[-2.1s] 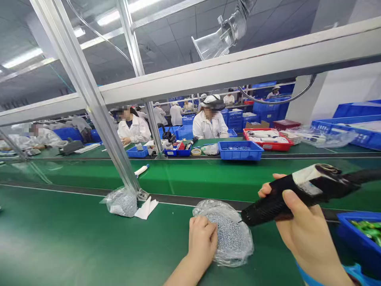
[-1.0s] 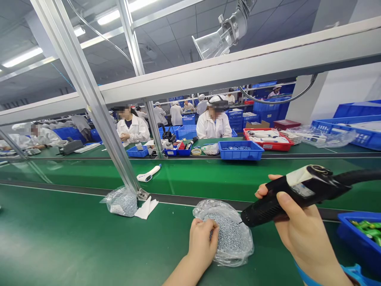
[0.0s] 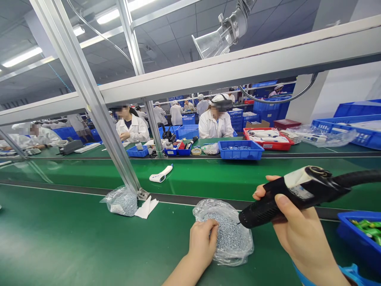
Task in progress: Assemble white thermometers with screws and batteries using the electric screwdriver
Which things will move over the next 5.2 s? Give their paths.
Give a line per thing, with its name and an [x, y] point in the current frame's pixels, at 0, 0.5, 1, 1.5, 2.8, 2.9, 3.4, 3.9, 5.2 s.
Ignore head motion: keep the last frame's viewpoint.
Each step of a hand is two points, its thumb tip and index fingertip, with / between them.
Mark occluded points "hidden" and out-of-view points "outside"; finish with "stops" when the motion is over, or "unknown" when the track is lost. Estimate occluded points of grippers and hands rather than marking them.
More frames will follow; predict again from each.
black electric screwdriver: [291, 195] hidden hidden hidden hidden hidden hidden [250, 245] outside
white thermometer with blue cap: [161, 175] [161, 175] [161, 175] [161, 175] [263, 283] outside outside outside hidden
tiny screw: hidden [222, 231] [225, 232] [225, 233] [260, 239] [265, 240] hidden hidden hidden
left hand: [215, 226]/[221, 226] [217, 219]/[221, 230] [224, 227]/[224, 236] [224, 228]/[226, 237] [234, 281]/[230, 265] outside outside outside outside
right hand: [276, 189]/[271, 180] [346, 213]/[289, 192] [344, 225]/[285, 199] [331, 222]/[279, 199] unknown

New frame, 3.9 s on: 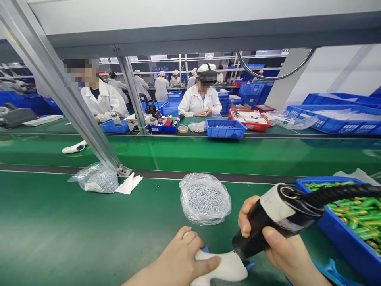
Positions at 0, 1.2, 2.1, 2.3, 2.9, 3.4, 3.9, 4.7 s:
black electric screwdriver: [279, 218] [291, 251] [285, 222] stops
white thermometer with blue cap: [219, 266] hidden hidden outside hidden hidden hidden outside
pair of green batteries: hidden hidden hidden hidden [240, 227] [226, 227] [221, 219] [217, 219]
left hand: [213, 283]/[221, 257] [232, 266]/[237, 253] outside/[219, 264] [199, 236]/[195, 221] [210, 214]/[217, 223] [203, 222]/[210, 218] [199, 215]/[207, 209] [199, 217]/[206, 207]
right hand: [263, 226]/[245, 211] [306, 244]/[268, 237] unknown

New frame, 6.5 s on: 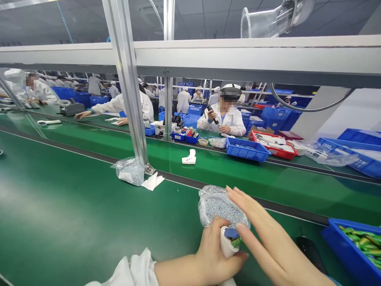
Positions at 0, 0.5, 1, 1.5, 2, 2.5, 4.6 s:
white thermometer with blue cap: [229, 250] [225, 242] [223, 248] [220, 256] [227, 249] [224, 249] [317, 187]
left hand: [241, 254]/[231, 231] [238, 255]/[231, 231] [246, 258]/[240, 228] [237, 224]/[231, 207] [242, 265]/[232, 243] [242, 262]/[231, 242] unknown
right hand: [241, 231]/[231, 197] [234, 216]/[225, 195] [201, 247]/[192, 215] [194, 220]/[184, 205] [235, 231]/[220, 220] [234, 237]/[222, 222] unknown

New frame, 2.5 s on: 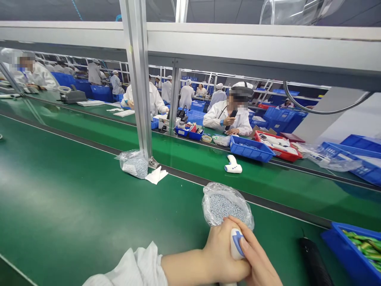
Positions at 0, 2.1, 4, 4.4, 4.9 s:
black electric screwdriver: [314, 262] hidden [286, 203] [304, 211] [303, 211]
white thermometer with blue cap: [236, 246] [347, 191] stops
white thermometer with blue cap: [233, 165] hidden hidden [222, 252] [222, 252]

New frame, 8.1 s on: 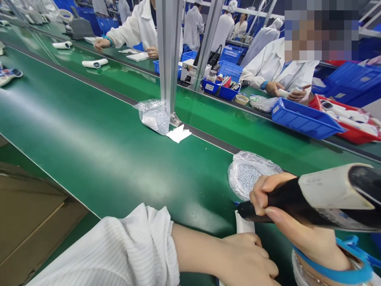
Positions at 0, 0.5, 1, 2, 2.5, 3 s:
white thermometer with blue cap: [245, 229] [242, 224] [240, 239] [327, 239] [328, 247] [327, 250]
left hand: outside outside [228, 201]/[246, 208] [339, 226]/[307, 230] [335, 222]/[309, 230] [337, 228]/[307, 233]
right hand: [262, 202]/[263, 192] [278, 209]/[270, 185] unknown

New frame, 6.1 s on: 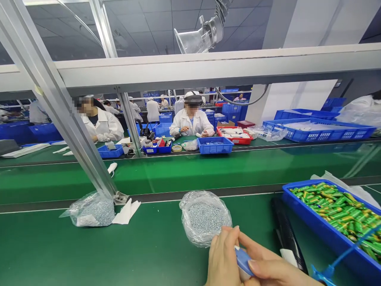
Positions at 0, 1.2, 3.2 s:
black electric screwdriver: [286, 237] [291, 235] [268, 174]
white thermometer with blue cap: [243, 265] [238, 180] hidden
left hand: [240, 274]/[236, 229] [197, 212]/[203, 217] [198, 208]/[200, 214]
right hand: [251, 262]/[223, 232] [316, 247]/[274, 225] [281, 168]/[263, 156]

